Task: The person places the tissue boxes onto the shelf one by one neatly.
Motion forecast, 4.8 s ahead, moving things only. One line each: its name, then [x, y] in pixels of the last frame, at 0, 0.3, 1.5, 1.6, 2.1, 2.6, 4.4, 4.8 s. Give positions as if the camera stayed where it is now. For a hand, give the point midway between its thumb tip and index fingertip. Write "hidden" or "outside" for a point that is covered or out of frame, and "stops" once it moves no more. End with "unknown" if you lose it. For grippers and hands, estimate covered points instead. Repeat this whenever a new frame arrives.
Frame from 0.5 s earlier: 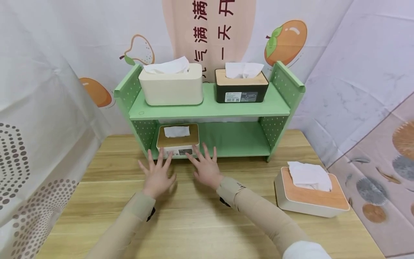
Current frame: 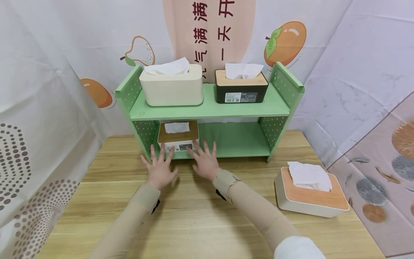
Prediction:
left hand: [174, 158] [174, 154] [176, 152] [177, 153] [188, 160] [199, 164] [260, 175] [282, 183]

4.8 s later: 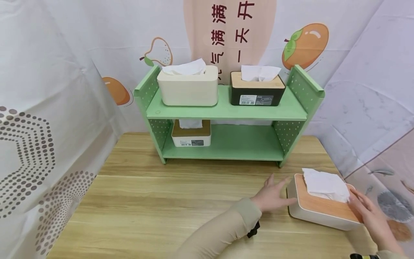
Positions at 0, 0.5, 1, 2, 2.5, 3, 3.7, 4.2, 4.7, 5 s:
large white tissue box with orange wooden lid: [325, 201] [325, 201] [323, 200] [302, 194] [291, 190] [283, 188] [274, 186] [272, 175] [262, 165] [256, 160]
left hand: [295, 189] [302, 198] [300, 198] [281, 195] [270, 192] [263, 190] [253, 189] [250, 180] [240, 170] [237, 165]
right hand: [354, 192] [355, 193] [351, 194] [326, 191] [311, 192] [300, 192] [290, 189] [289, 180] [278, 169] [273, 164]

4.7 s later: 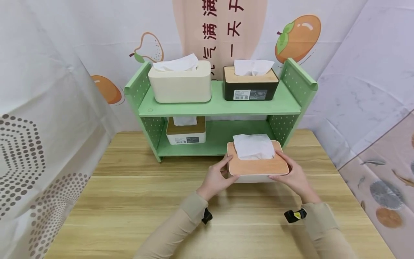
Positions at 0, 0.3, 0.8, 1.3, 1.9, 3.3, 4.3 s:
large white tissue box with orange wooden lid: [257, 160] [252, 156] [250, 153] [248, 146] [247, 140] [247, 136] hidden
left hand: [236, 166] [232, 161] [230, 157] [228, 150] [228, 142] [234, 156] unknown
right hand: [273, 164] [268, 159] [267, 155] [263, 148] [261, 142] [256, 160] unknown

